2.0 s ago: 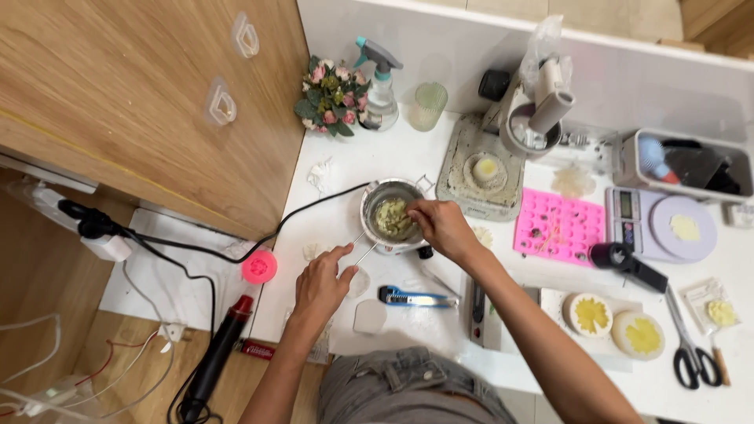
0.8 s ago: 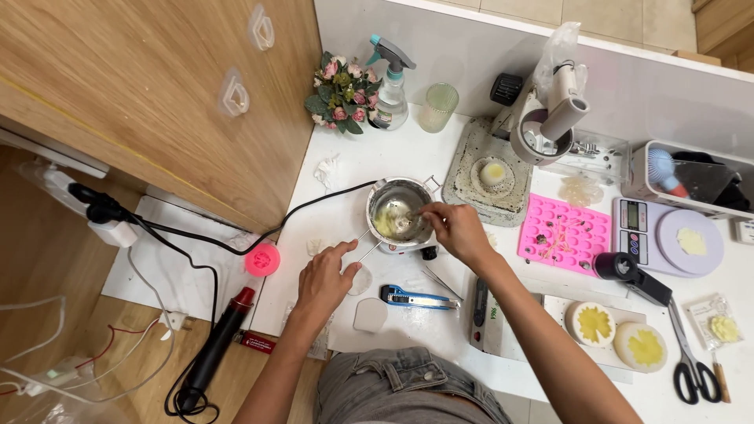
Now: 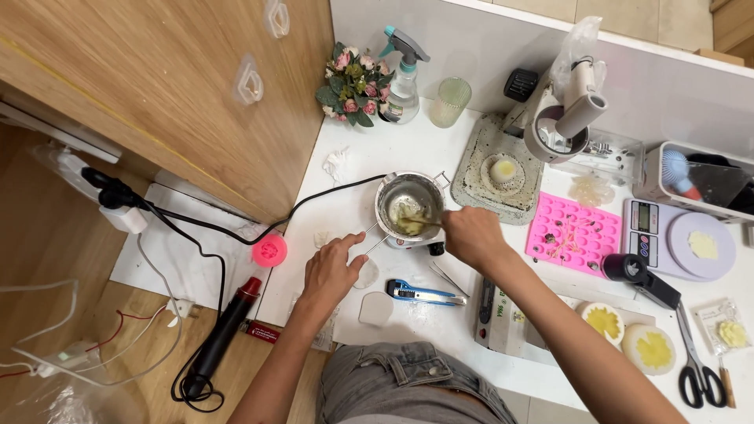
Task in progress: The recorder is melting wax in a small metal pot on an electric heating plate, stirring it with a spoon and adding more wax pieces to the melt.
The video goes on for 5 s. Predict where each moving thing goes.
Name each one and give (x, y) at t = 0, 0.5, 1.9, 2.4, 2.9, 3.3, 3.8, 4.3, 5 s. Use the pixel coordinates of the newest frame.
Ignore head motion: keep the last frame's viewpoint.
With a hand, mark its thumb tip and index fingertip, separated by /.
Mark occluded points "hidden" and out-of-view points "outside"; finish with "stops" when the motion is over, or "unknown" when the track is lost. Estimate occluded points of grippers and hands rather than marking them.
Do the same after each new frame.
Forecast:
gold metal spoon: (426, 221) (438, 223) (432, 225) (432, 212) stops
right hand: (454, 225)/(450, 223) (464, 227)/(462, 227) (452, 226)/(451, 223) (454, 213)/(457, 215) (454, 214)/(458, 219) (464, 221)/(466, 223) (461, 215)/(463, 216) (455, 214)/(450, 220) (457, 216)/(455, 216)

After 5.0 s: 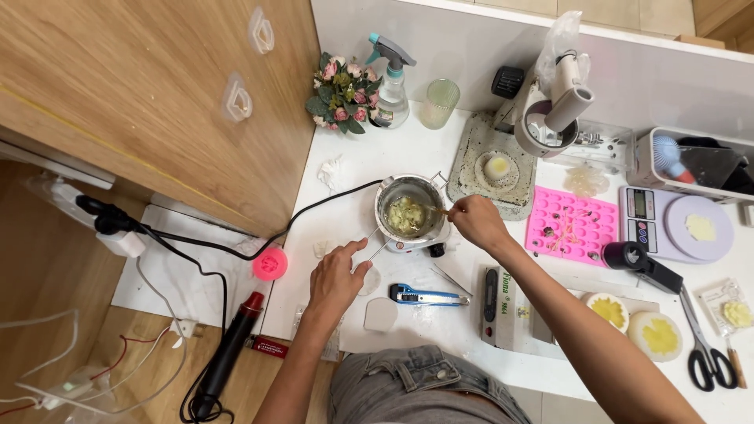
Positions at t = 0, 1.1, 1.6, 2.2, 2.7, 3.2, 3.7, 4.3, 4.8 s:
right hand: (455, 216)/(454, 216) (457, 203)/(456, 208) (458, 207)/(456, 210) (450, 211)/(449, 216) (453, 209)/(452, 214) (451, 208)/(449, 214) (456, 204)/(455, 209) (457, 206)/(454, 209) (457, 198)/(453, 199)

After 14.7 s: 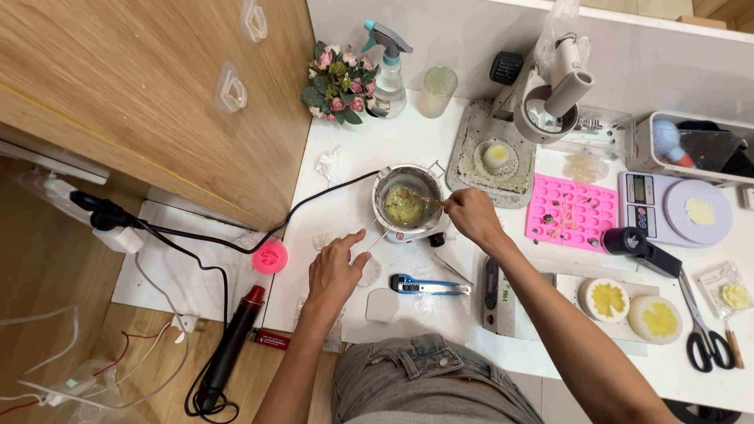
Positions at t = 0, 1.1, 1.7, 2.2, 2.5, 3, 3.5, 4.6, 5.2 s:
right hand: (450, 203)/(448, 207) (454, 204)/(454, 207) (448, 202)/(446, 204) (449, 203)/(448, 207) (449, 203)/(447, 204) (452, 204)/(455, 208) (438, 214)/(446, 215) (448, 209)/(448, 208) (444, 209)/(449, 212)

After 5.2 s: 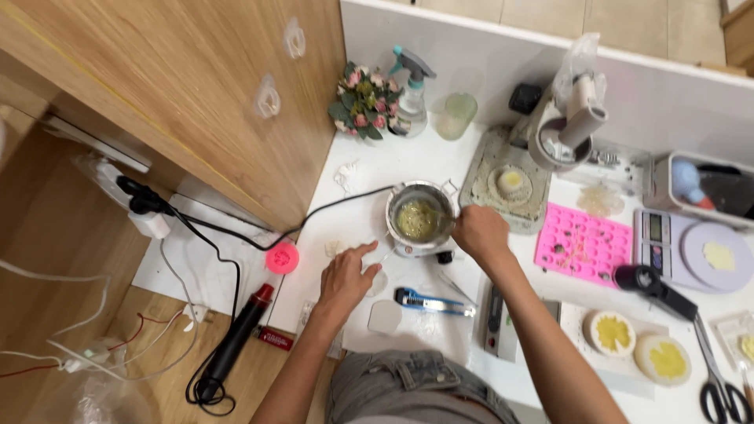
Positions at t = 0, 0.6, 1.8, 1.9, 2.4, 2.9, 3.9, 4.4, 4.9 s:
gold metal spoon: (445, 219) (438, 232) (440, 230) (450, 213) (452, 215) (451, 211) (452, 203) (436, 194) (433, 187)
left hand: (378, 267)/(373, 244) (380, 267)/(374, 242) (379, 269)/(374, 244) (381, 267)/(375, 244) (381, 269)/(376, 245) (383, 268)/(378, 244) (368, 226)/(375, 206) (367, 217)/(376, 197) (365, 215)/(377, 197)
right hand: (458, 228)/(463, 231) (459, 230)/(461, 231) (462, 224)/(460, 223) (463, 222)/(464, 223) (463, 220)/(464, 222) (462, 219)/(468, 220) (483, 224)/(481, 217) (470, 204)/(464, 197) (454, 196)/(444, 189)

